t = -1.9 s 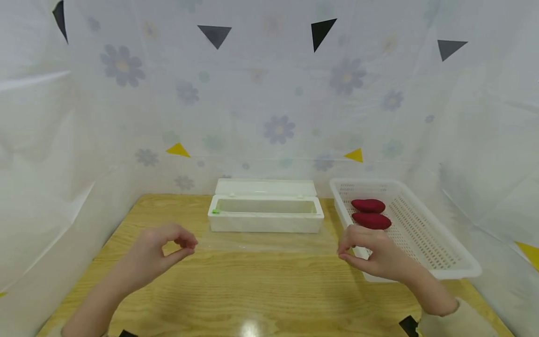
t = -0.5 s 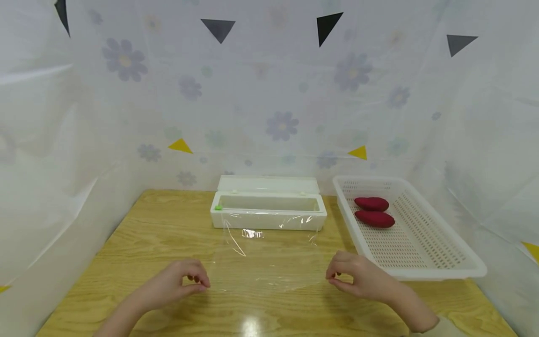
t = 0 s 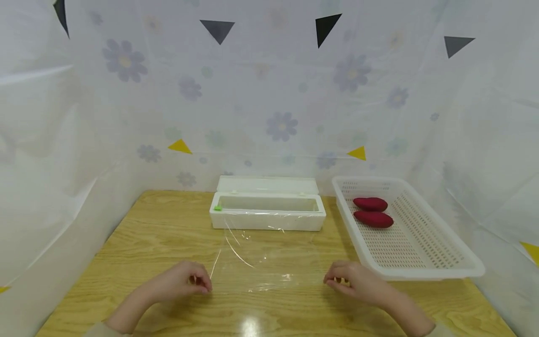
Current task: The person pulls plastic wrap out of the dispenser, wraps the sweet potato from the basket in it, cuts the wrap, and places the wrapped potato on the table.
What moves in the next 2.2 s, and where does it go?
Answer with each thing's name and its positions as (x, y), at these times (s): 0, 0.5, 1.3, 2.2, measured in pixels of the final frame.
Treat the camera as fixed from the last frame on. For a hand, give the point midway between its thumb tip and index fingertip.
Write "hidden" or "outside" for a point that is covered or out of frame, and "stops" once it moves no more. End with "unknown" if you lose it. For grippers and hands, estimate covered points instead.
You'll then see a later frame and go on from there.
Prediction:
right hand: (329, 284) (331, 278) (344, 255) (358, 196)

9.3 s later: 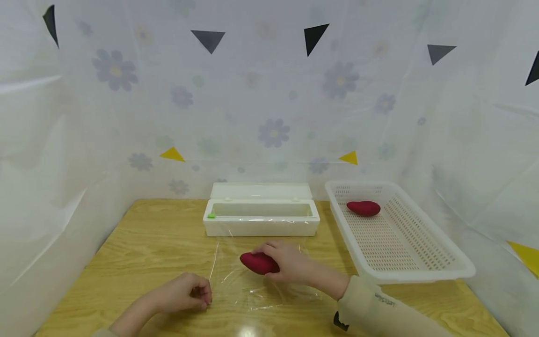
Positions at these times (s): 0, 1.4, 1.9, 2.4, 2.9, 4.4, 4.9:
red sweet potato: (260, 263) (258, 278) (259, 278) (259, 278) (259, 278) (259, 278) (258, 272)
clear plastic wrap sheet: (261, 275) (261, 263) (262, 263) (262, 263) (262, 263) (262, 261) (261, 258)
left hand: (210, 306) (209, 305) (209, 306) (208, 306) (208, 306) (209, 293) (209, 274)
right hand: (261, 265) (270, 275) (295, 281) (313, 296) (316, 298) (318, 283) (315, 272)

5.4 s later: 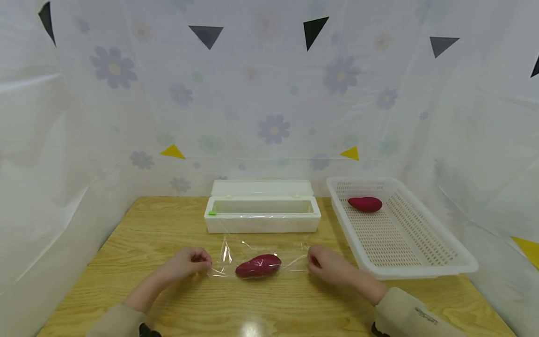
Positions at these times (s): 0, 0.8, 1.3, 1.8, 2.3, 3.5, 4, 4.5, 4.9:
red sweet potato: (259, 266) (258, 268) (257, 267) (258, 267) (259, 266) (260, 258) (260, 252) (261, 248) (260, 247)
clear plastic wrap sheet: (261, 255) (261, 255) (259, 254) (260, 253) (261, 251) (261, 247) (261, 244) stops
left hand: (213, 265) (215, 265) (214, 260) (253, 270) (258, 268) (260, 257) (260, 252) stops
right hand: (312, 265) (274, 262) (268, 260) (267, 258) (267, 257) (267, 256) (267, 251) stops

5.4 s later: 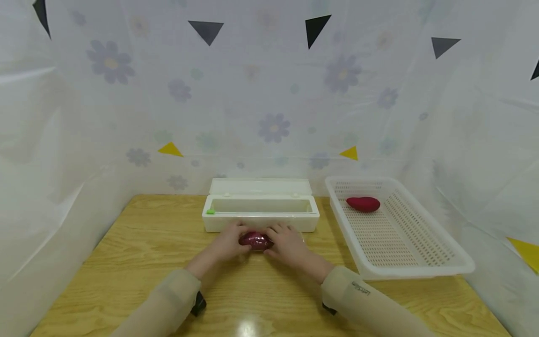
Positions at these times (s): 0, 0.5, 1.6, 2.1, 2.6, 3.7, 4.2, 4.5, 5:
clear plastic wrap sheet: (259, 237) (257, 234) (252, 233) (253, 233) (252, 234) (253, 234) (247, 236) stops
left hand: (258, 239) (253, 236) (211, 208) (210, 205) (214, 205) (220, 211) stops
right hand: (265, 242) (265, 237) (264, 235) (265, 235) (265, 236) (266, 237) (251, 224) (235, 213) (218, 208)

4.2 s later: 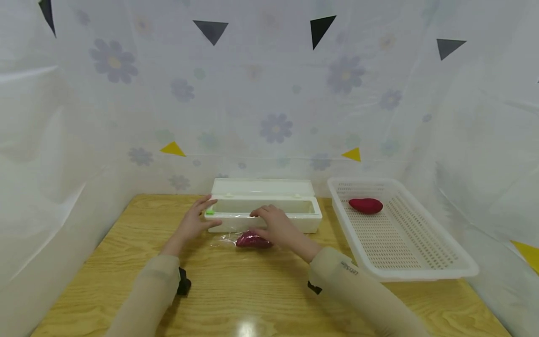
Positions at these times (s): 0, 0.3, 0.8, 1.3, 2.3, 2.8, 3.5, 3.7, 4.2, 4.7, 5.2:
green slide cutter: (210, 213) (210, 213) (210, 213) (210, 213) (214, 212) (219, 212) (222, 212) (222, 212) (224, 212) (227, 212) (228, 212)
right hand: (253, 224) (237, 213) (221, 208) (213, 211) (219, 213) (223, 213) (228, 214) (228, 214) (229, 213) stops

